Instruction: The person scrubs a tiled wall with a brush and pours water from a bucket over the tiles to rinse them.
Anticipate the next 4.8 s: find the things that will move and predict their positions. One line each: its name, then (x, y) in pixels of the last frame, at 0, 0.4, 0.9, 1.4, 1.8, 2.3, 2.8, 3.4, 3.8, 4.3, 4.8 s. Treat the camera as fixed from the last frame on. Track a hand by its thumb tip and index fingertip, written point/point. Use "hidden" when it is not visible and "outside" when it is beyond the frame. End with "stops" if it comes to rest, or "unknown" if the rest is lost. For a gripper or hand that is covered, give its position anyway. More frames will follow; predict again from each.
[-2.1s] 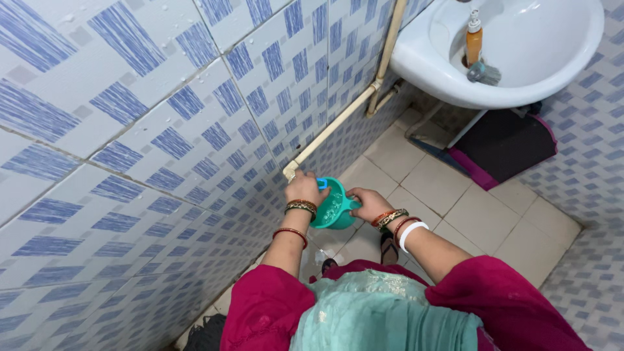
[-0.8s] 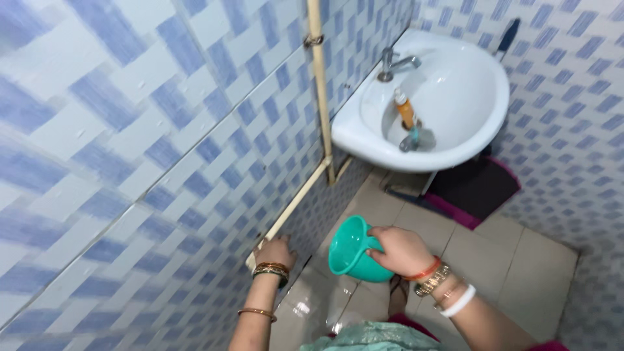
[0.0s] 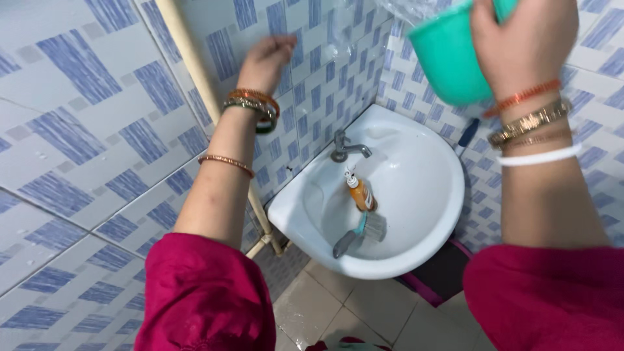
teal plastic mug: (454, 57) (444, 166) (367, 204) (285, 312) outside outside outside outside outside outside outside
left hand: (288, 54)/(294, 41) (300, 150)/(299, 141) (339, 211)/(342, 207) (257, 313)/(257, 307) outside outside outside outside outside outside outside
right hand: (492, 16)/(504, 5) (458, 133)/(459, 126) (353, 236)/(345, 218) (277, 340)/(267, 313) outside outside outside outside outside outside outside

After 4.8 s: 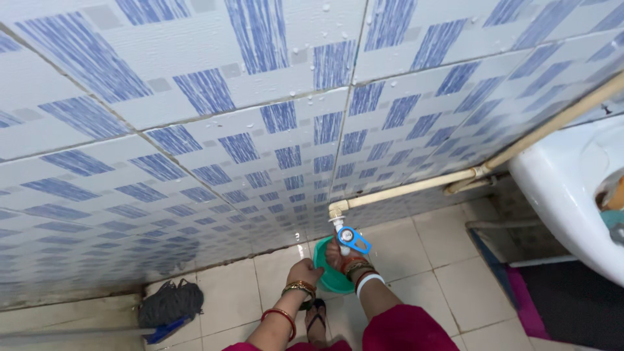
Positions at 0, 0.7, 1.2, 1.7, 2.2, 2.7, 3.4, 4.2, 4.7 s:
teal plastic mug: (333, 267) (342, 267) (344, 272) (348, 270) stops
blue tap handle: (354, 240) (354, 240) (346, 250) (349, 250) (351, 248) (348, 245) stops
left hand: (323, 268)/(312, 272) (326, 267)/(313, 262) (346, 264)/(351, 244) (350, 264)/(349, 245) (352, 262)/(351, 241) (349, 260)/(349, 240) (347, 260)/(347, 239) (346, 258)/(345, 238) (347, 249)/(346, 236)
right hand: (332, 222)/(331, 230) (350, 300)/(345, 294) (349, 296)/(345, 293) (351, 294)/(343, 290) (352, 296)/(346, 293) (353, 299)/(349, 294) stops

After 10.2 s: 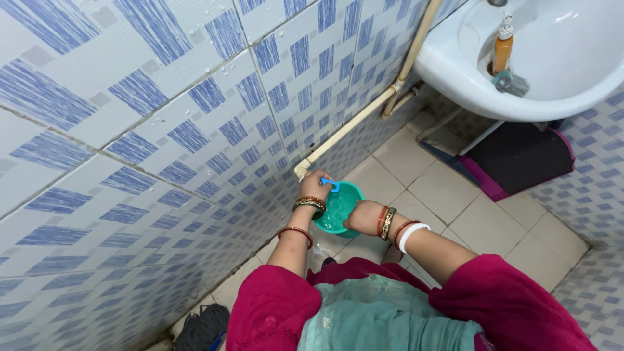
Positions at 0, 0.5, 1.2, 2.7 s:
teal plastic mug: (339, 208) (338, 209) (350, 209) outside
blue tap handle: (330, 183) (332, 185) (332, 196) hidden
left hand: (330, 185)/(330, 180) (332, 186)/(331, 182) (330, 198)/(335, 196) (578, 55)/(585, 46)
right hand: (356, 225)/(353, 225) (354, 227)/(353, 226) (363, 227)/(360, 226) outside

